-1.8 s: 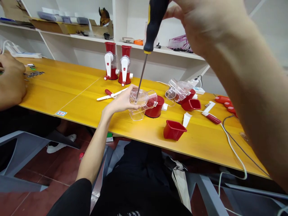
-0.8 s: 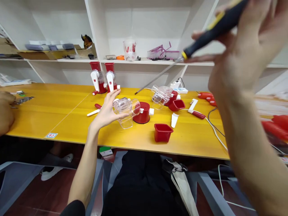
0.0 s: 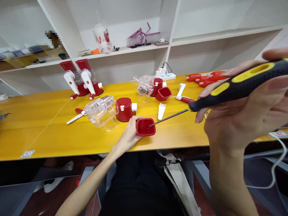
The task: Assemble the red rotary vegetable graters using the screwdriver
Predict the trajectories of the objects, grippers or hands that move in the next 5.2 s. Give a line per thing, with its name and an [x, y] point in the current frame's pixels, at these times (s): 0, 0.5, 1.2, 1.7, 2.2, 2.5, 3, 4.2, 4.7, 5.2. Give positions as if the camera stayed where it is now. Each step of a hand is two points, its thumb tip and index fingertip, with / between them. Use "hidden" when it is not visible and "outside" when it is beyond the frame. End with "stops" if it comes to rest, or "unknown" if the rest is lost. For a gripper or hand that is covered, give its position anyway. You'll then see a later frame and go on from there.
black and yellow screwdriver: [194, 107] [168, 114] [193, 95] [192, 98] [198, 97] [197, 97] [195, 99] [193, 98] [194, 97] [187, 96]
small black screw: hidden hidden [140, 114] [134, 119] [136, 118] [135, 117] [134, 120] [131, 117] stops
left hand: [147, 133]/[144, 120] [149, 134]/[143, 121] [140, 122]/[135, 111] [136, 122]/[137, 118] [135, 119]/[137, 119] [135, 117]/[136, 118] [133, 118]/[136, 121] [130, 115]/[132, 123] stops
right hand: outside/[269, 58] [191, 108]/[190, 88] [274, 71]/[250, 69] [267, 75]/[247, 72] [275, 72]/[252, 72] [279, 72]/[253, 72] [281, 75]/[253, 71] [277, 77]/[241, 82] [273, 78]/[250, 73] [262, 75]/[232, 73]

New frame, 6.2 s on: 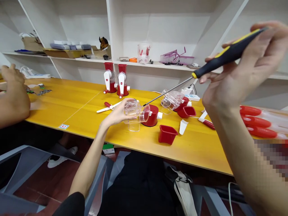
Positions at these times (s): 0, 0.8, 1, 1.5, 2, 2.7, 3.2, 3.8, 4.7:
black and yellow screwdriver: [196, 74] [163, 64] [160, 64] [154, 67] [152, 66] [144, 68] [145, 68] [146, 71] [146, 71]
small black screw: [145, 105] [138, 108] [138, 109] [137, 110] [138, 111] [136, 113] stops
left hand: [137, 118]/[135, 101] [138, 122]/[137, 105] [138, 122]/[139, 107] [138, 122]/[138, 108] [138, 122]/[138, 108] [139, 122]/[139, 107] stops
right hand: [267, 30]/[246, 34] outside/[182, 14] outside/[174, 13] [169, 5]/[165, 15] [160, 6]/[160, 14] [145, 30]/[138, 15] [147, 25]/[147, 19] [152, 26]/[147, 18] [148, 32]/[147, 20]

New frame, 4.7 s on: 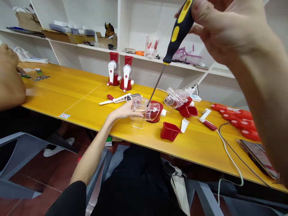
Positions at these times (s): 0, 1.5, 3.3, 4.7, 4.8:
right hand: [185, 12]/outside [181, 21]/[168, 2] [189, 10]/[175, 0] [172, 15]/[172, 9] [173, 15]/[176, 6]

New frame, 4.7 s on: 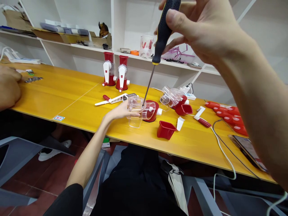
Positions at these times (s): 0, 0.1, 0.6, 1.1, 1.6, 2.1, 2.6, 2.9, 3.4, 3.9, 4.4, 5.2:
black and yellow screwdriver: [156, 61] [156, 60] [206, 19] [223, 106] [233, 113] [230, 112] [230, 112] [239, 115] [231, 125] [208, 123] [226, 113] [219, 113]
clear plastic grater housing: [140, 110] [139, 110] [134, 109] [129, 108] [130, 108] [130, 110] [134, 108] [132, 107] stops
red rectangular pusher cup: [166, 130] [166, 130] [166, 130] [166, 130] [166, 130] [166, 130] [166, 130] [166, 130] [168, 131] [170, 133] [168, 129] [172, 130]
small black screw: hidden hidden hidden hidden hidden hidden hidden hidden hidden hidden [176, 119] [168, 115]
left hand: [140, 115]/[139, 101] [140, 116]/[140, 101] [136, 114]/[136, 97] [136, 113]/[126, 97] [135, 112]/[134, 99] [139, 113]/[140, 100] [147, 109]/[145, 100] [171, 138]/[165, 118] [168, 137]/[168, 123] [169, 140]/[170, 125] [171, 138]/[165, 120] [166, 117]/[164, 115]
right hand: [161, 16]/[162, 10] [162, 16]/[165, 7] outside outside/[267, 104] outside/[283, 111] outside/[274, 112] outside/[277, 110] outside [262, 121]/[287, 104] [217, 122]/[239, 106] [281, 109]/[271, 105] [281, 112]/[262, 110]

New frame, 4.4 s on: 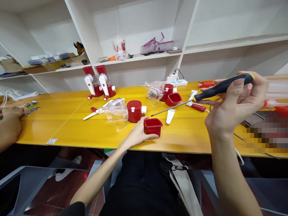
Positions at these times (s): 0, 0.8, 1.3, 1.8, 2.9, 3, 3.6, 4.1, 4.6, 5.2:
black and yellow screwdriver: [197, 98] [190, 100] [196, 99] [193, 100] [195, 101] [194, 102] [194, 102] [193, 102] [191, 102] [187, 103]
small black screw: [152, 116] [142, 114] [142, 113] [141, 115] [140, 114] [140, 114] [139, 115] stops
left hand: [158, 136]/[150, 118] [143, 116]/[141, 114] [142, 114]/[142, 116] [142, 114]/[141, 118] [141, 114]/[141, 113] [140, 114]/[140, 114] [140, 113]/[140, 116] [141, 112]/[141, 118] stops
right hand: [244, 80]/[238, 77] [244, 83]/[232, 85] [256, 83]/[240, 85] [254, 83]/[236, 86] [277, 89]/[258, 81] [276, 89]/[258, 81] [273, 88]/[253, 83] [271, 90]/[249, 84] [262, 92]/[249, 83] [253, 95]/[242, 85]

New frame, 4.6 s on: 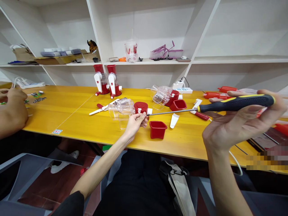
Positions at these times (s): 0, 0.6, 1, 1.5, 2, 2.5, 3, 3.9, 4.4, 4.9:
black and yellow screwdriver: [201, 109] [197, 108] [199, 108] [200, 108] [205, 106] [196, 91] [130, 60] [114, 67] [112, 68] [120, 68]
small black screw: [148, 115] [147, 114] [147, 115] [148, 116] [152, 113] [144, 105] [116, 103] [114, 108] stops
left hand: [148, 112]/[147, 119] [148, 112]/[145, 119] [148, 112]/[145, 118] [148, 112]/[147, 117] [142, 113]/[143, 110] [124, 110]/[120, 97] [127, 115]/[123, 101] stops
right hand: [269, 105]/[258, 97] [262, 107]/[252, 98] [263, 105]/[257, 96] [264, 101]/[258, 92] [280, 101]/[268, 94] [256, 76]/[252, 74] [132, 13]/[138, 10] [106, 29]/[103, 22] [101, 31]/[101, 22] [112, 28]/[117, 27]

